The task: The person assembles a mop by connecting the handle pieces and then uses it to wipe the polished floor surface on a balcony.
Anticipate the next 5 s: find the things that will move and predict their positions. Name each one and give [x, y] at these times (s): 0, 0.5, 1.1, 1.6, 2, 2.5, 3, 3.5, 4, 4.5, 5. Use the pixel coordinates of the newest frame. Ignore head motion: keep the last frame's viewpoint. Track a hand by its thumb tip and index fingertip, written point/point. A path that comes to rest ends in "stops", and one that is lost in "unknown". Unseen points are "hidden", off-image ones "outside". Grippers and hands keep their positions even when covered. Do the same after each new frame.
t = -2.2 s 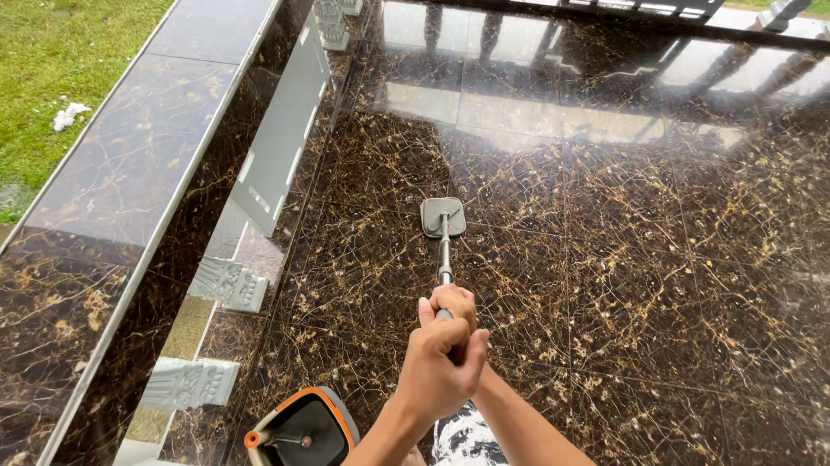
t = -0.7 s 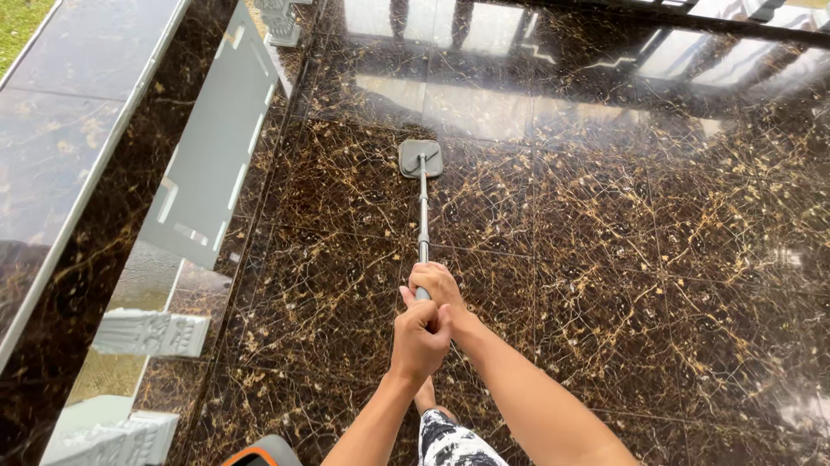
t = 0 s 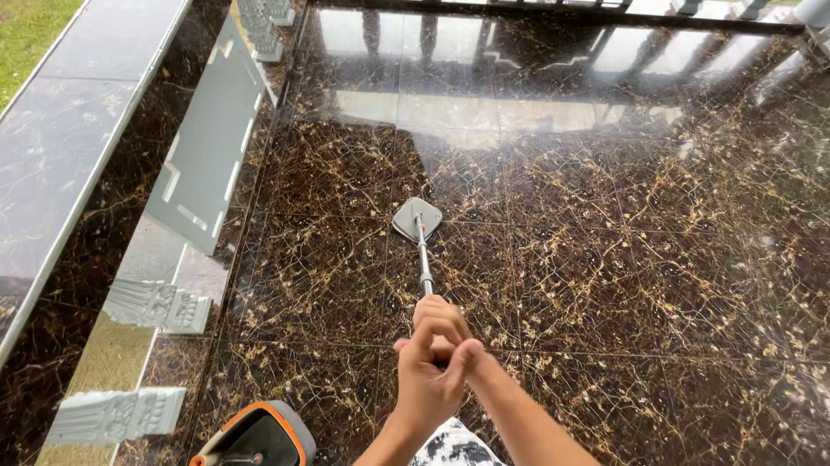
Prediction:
gray flat mop with metal handle: [423, 251] [418, 213] [411, 169] [395, 203] [387, 270] [415, 241] [426, 177] [415, 177] [400, 276] [417, 291] [461, 193]
left hand: [479, 350]/[468, 347] [446, 311]/[444, 312] [448, 255]/[441, 251] [424, 290]/[420, 289] [432, 358]/[426, 354] [444, 361]/[445, 352] [455, 260]/[452, 257] [450, 262]/[440, 261] [445, 386]/[432, 385] [458, 401]/[447, 399] [510, 299]/[504, 292]
right hand: [395, 336]/[429, 331] [398, 306]/[417, 304] [406, 257]/[416, 255] [379, 288]/[399, 288] [375, 333]/[392, 340] [402, 338]/[414, 338] [447, 381]/[460, 376] [448, 371]/[459, 356] [379, 359]/[406, 357] [390, 361]/[420, 371] [449, 290]/[466, 287]

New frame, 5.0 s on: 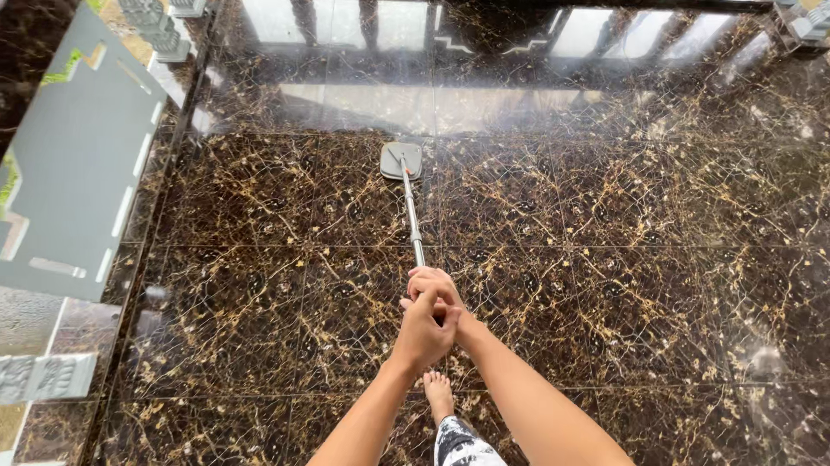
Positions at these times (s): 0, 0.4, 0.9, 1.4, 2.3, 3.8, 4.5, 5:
gray flat mop with metal handle: [410, 203] [420, 194] [389, 268] [374, 337] [402, 210] [404, 295] [408, 295] [411, 295]
left hand: [459, 314]/[453, 307] [464, 294]/[458, 289] [425, 370]/[422, 361] [405, 458]/[404, 445] [436, 313]/[433, 303] [451, 390]/[446, 377] [457, 391]/[453, 380] [464, 396]/[461, 386]
right hand: [404, 302]/[421, 299] [409, 298]/[430, 289] [368, 342]/[389, 353] [364, 382]/[376, 397] [385, 316]/[409, 305] [388, 361]/[413, 367] [391, 367]/[419, 366] [396, 371]/[423, 367]

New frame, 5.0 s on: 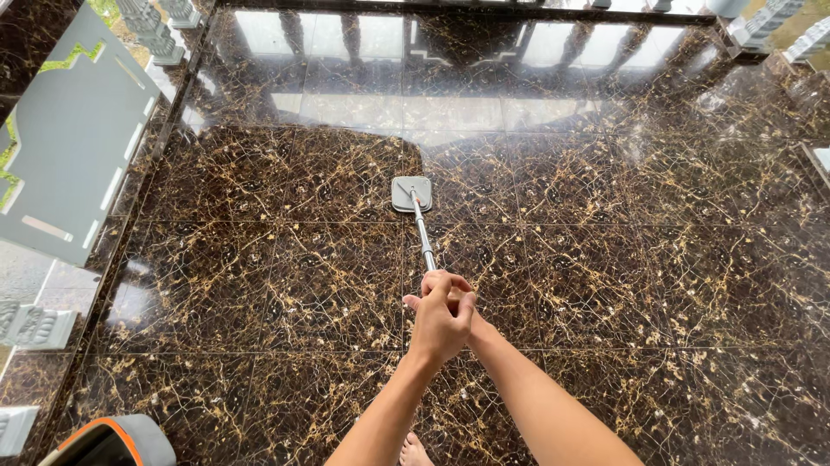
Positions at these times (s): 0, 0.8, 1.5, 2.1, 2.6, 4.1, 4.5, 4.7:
gray flat mop with metal handle: [420, 224] [433, 223] [425, 215] [417, 243] [427, 282] [442, 206] [443, 276] [444, 280]
left hand: [472, 297]/[469, 292] [486, 295]/[480, 287] [498, 283]/[493, 276] [473, 327]/[469, 323] [474, 373]/[472, 372] [487, 288]/[478, 282] [494, 375]/[488, 368] [498, 392]/[494, 388]
right hand: [407, 300]/[431, 296] [417, 301]/[440, 298] [421, 294]/[446, 292] [403, 330]/[428, 327] [408, 354]/[424, 358] [422, 294]/[437, 290] [419, 346]/[437, 355] [426, 348]/[441, 363]

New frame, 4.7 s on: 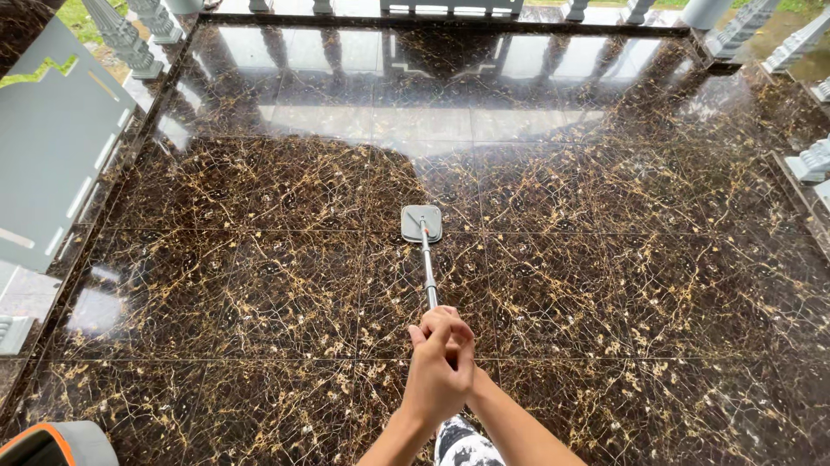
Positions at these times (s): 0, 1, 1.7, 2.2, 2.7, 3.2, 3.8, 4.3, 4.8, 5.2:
gray flat mop with metal handle: [427, 255] [452, 163] [453, 251] [441, 228] [452, 154] [486, 170] [546, 261] [539, 212] [511, 145] [528, 182]
left hand: [473, 345]/[468, 340] [492, 233]/[486, 231] [504, 326]/[496, 324] [485, 325]/[483, 316] [489, 224]/[487, 219] [536, 235]/[530, 231] [631, 345]/[618, 333] [613, 311]/[610, 308] [560, 203]/[560, 195] [577, 251]/[576, 239]
right hand: [414, 325]/[429, 338] [446, 252]/[456, 247] [427, 325]/[448, 326] [423, 311]/[443, 319] [440, 238]/[452, 234] [473, 251]/[488, 246] [519, 324]/[534, 334] [526, 295]/[544, 305] [500, 220]/[512, 216] [506, 260]/[526, 258]

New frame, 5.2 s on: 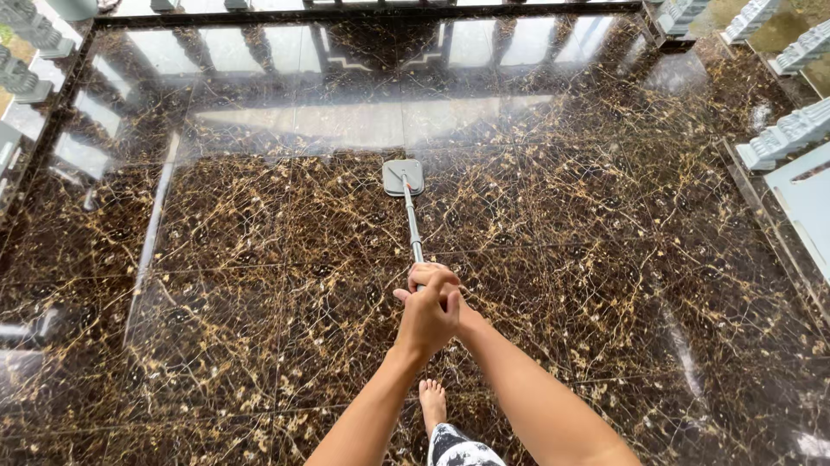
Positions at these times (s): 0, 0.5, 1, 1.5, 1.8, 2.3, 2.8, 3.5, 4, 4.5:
gray flat mop with metal handle: [411, 214] [428, 334] [436, 285] [439, 182] [437, 180] [478, 275] [507, 333] [495, 187] [510, 214] [548, 331]
left hand: [454, 296]/[454, 282] [500, 447]/[500, 425] [497, 405]/[505, 407] [495, 275]/[482, 263] [490, 273]/[479, 263] [544, 380]/[535, 360] [584, 462]/[589, 451] [551, 286]/[549, 275] [577, 314]/[569, 300] [662, 459]/[638, 429]
right hand: [397, 296]/[418, 292] [412, 395]/[433, 409] [425, 358]/[438, 367] [426, 272]/[440, 266] [422, 279]/[442, 271] [449, 343]/[468, 346] [508, 373]/[494, 381] [484, 277]/[499, 274] [492, 301]/[510, 301] [518, 384]/[534, 395]

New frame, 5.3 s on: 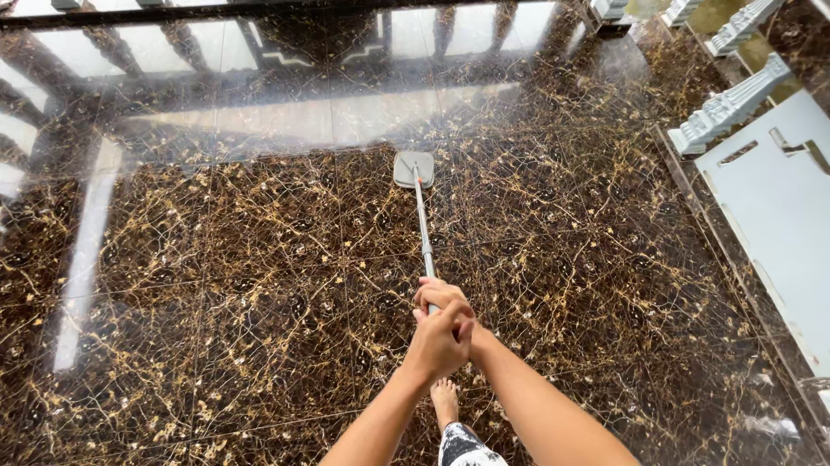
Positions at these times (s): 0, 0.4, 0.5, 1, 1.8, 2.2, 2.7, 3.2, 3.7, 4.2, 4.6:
gray flat mop with metal handle: [421, 214] [433, 189] [434, 195] [460, 299] [478, 261] [489, 186] [498, 225] [521, 346] [537, 274] [544, 195] [548, 216]
left hand: [469, 325]/[471, 319] [483, 282]/[478, 273] [486, 290]/[480, 283] [526, 411]/[519, 392] [531, 376]/[536, 376] [526, 273]/[522, 263] [541, 313]/[534, 304] [603, 465]/[597, 454] [609, 400]/[609, 390] [585, 289]/[583, 279] [589, 315]/[584, 305]
right hand: [416, 308]/[429, 308] [427, 289]/[441, 280] [426, 296]/[442, 287] [431, 358]/[454, 368] [456, 342]/[474, 355] [471, 270]/[486, 265] [474, 311]/[497, 311] [494, 403]/[517, 419] [517, 351]/[534, 367] [521, 287]/[535, 282] [515, 314]/[537, 306]

